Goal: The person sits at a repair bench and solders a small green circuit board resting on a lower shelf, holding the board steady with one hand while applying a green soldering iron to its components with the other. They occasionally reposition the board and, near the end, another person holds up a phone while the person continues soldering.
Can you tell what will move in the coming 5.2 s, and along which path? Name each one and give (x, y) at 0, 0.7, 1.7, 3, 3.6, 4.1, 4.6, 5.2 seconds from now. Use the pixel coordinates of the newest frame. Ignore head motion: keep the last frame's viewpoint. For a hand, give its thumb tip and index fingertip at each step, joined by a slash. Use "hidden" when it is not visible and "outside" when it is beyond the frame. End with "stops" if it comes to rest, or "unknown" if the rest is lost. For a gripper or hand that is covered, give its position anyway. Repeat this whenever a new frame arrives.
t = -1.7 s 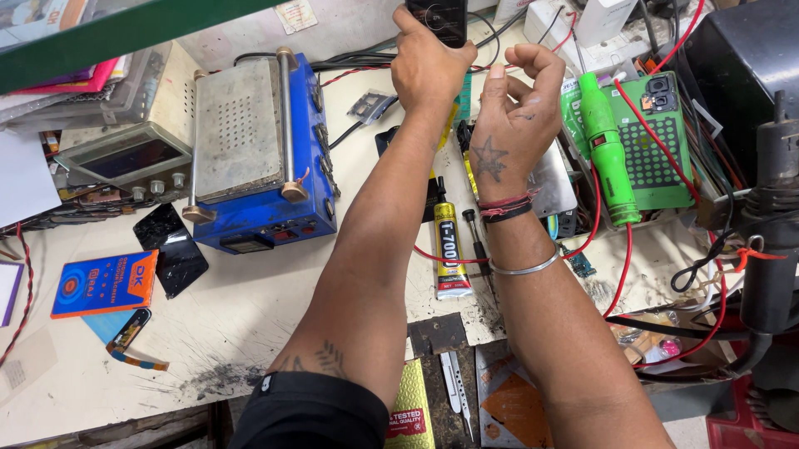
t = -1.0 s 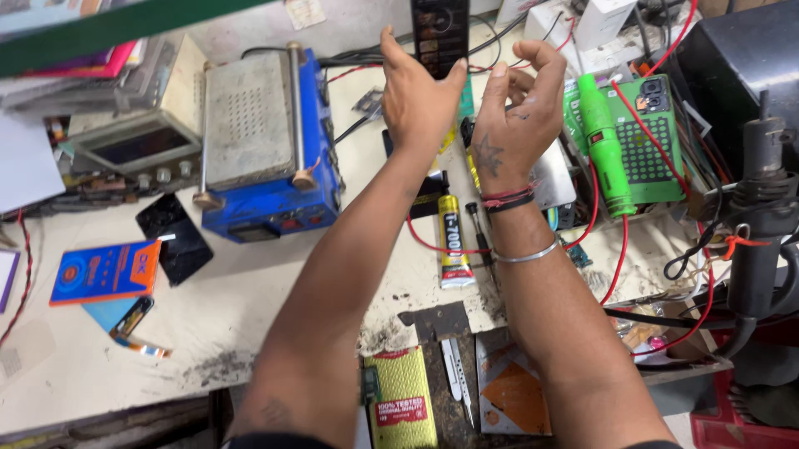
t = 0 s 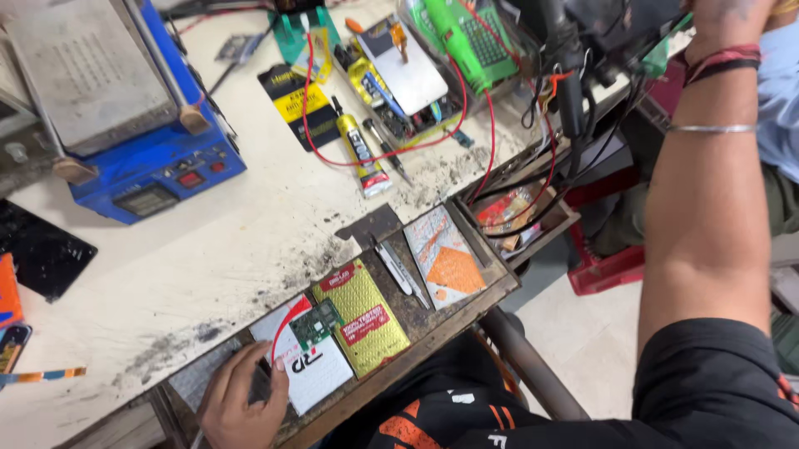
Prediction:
green soldering iron: hidden (722, 68) (458, 266) (429, 268) (436, 272) (447, 275) (446, 277) (440, 280)
small green circuit board: (316, 324) (316, 324) (328, 332) (335, 349) (324, 362) (321, 358) stops
left hand: (277, 360)/(263, 346) (291, 349)/(281, 334) (333, 377)/(305, 331) (339, 383)/(315, 341) (321, 391)/(303, 354) (331, 380)/(309, 348) stops
right hand: outside (729, 31)/(719, 70) (442, 268)/(448, 271) (419, 267)/(423, 275) (426, 269)/(429, 275) (432, 283)/(439, 282) (431, 282)/(441, 284) (422, 287)/(430, 289)

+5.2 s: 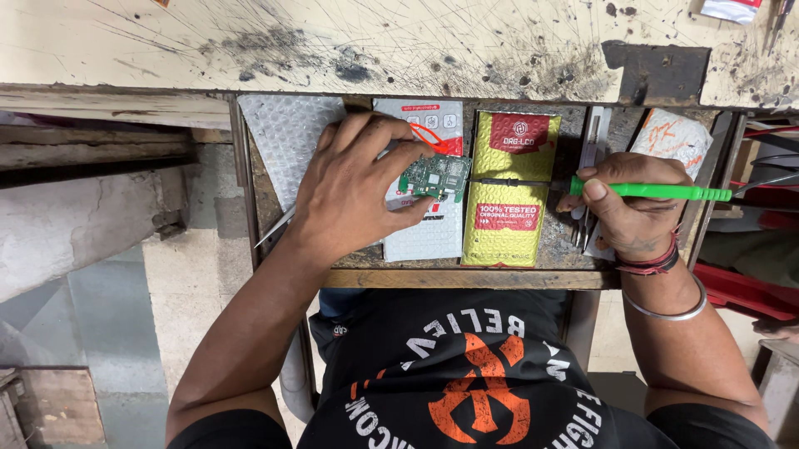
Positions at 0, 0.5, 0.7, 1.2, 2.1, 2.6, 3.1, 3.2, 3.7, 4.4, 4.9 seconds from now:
green soldering iron: (615, 190) (609, 188) (606, 186) (610, 186) (604, 185) (589, 177) (593, 179) (598, 180) (602, 186) stops
right hand: (588, 182)/(588, 188) (583, 181)/(584, 186) (583, 181)/(583, 186) (586, 179)/(586, 183) (580, 178)/(579, 180) (567, 173)/(571, 183) (572, 174)/(571, 176) (576, 174)/(576, 178) (579, 179)/(581, 184) stops

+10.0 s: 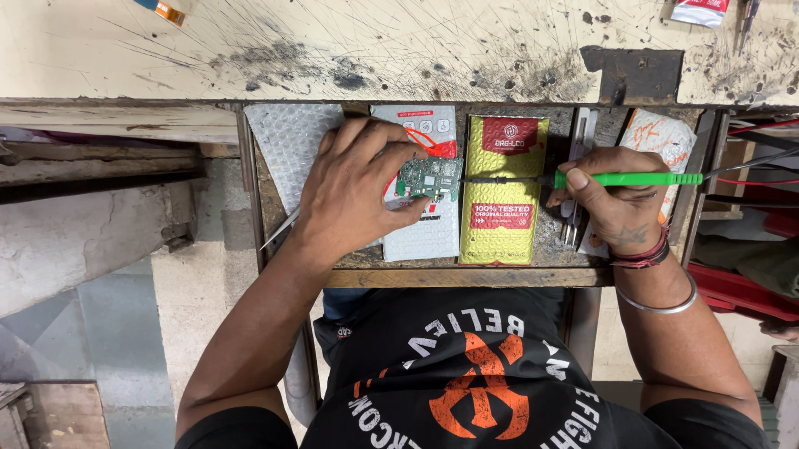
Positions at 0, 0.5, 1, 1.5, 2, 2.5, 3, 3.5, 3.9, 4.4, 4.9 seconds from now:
green soldering iron: (594, 180) (590, 182) (588, 182) (588, 181) (589, 172) (587, 177) (587, 178) (588, 176) (589, 175) (580, 176) (576, 174)
right hand: (573, 173)/(574, 177) (569, 177)/(569, 179) (566, 178)/(567, 179) (566, 177)/(568, 178) (566, 169)/(567, 170) (565, 174)/(567, 175) (566, 173)/(568, 175) (568, 173)/(569, 174) (567, 172)/(570, 172) (558, 173)/(559, 174) (555, 172)/(556, 172)

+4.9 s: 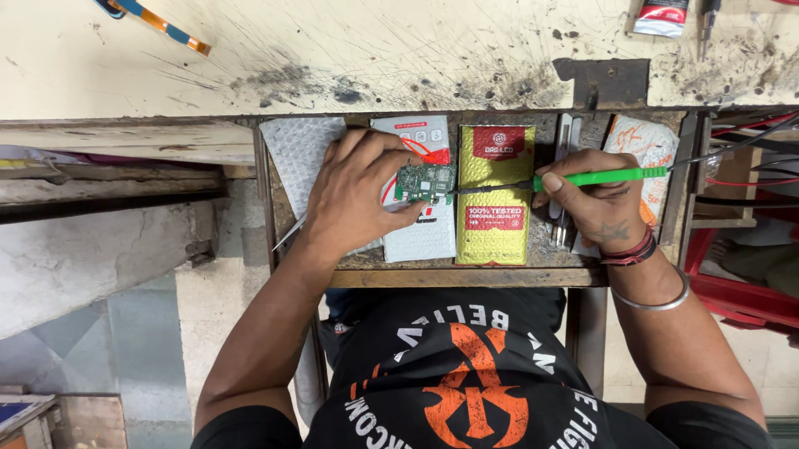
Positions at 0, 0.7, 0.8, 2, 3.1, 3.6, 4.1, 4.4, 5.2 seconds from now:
green soldering iron: (569, 181) (588, 178) (586, 175) (554, 171) (551, 171) (549, 171) (545, 173) stops
left hand: (418, 207)/(413, 164) (429, 210)/(420, 159) (433, 213)/(421, 155) (425, 213)/(426, 156) (423, 213)/(424, 157) stops
right hand: (549, 180)/(550, 180) (569, 177)/(567, 179) (568, 174)/(566, 177) (529, 169)/(532, 171) (527, 166)/(529, 171) (525, 169)/(527, 173) (521, 170)/(523, 173) (519, 172)/(520, 174) (516, 171)/(515, 172)

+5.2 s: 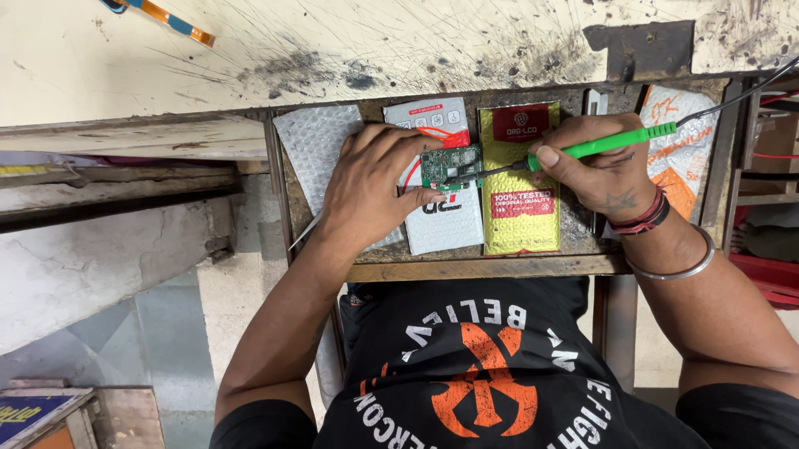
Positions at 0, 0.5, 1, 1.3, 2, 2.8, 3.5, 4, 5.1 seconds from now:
green soldering iron: (567, 153) (567, 153) (559, 138) (550, 123) (549, 102) (552, 101) (568, 96) (584, 97) (586, 90)
small green circuit board: (451, 167) (451, 166) (448, 157) (448, 148) (447, 133) (448, 137) (446, 140) (445, 143) (441, 137)
left hand: (438, 204)/(435, 145) (439, 202)/(437, 144) (435, 187)/(433, 134) (436, 180)/(431, 126) (433, 167)/(431, 113) (435, 169)/(435, 117) (429, 166)/(431, 119) (427, 168)/(432, 120) (431, 166)/(436, 115)
right hand: (542, 153)/(541, 154) (541, 153)/(541, 154) (532, 142)/(532, 148) (527, 124)/(528, 132) (526, 98)/(525, 107) (525, 99)/(526, 108) (545, 90)/(543, 96) (562, 88)/(560, 97) (561, 81)/(558, 92)

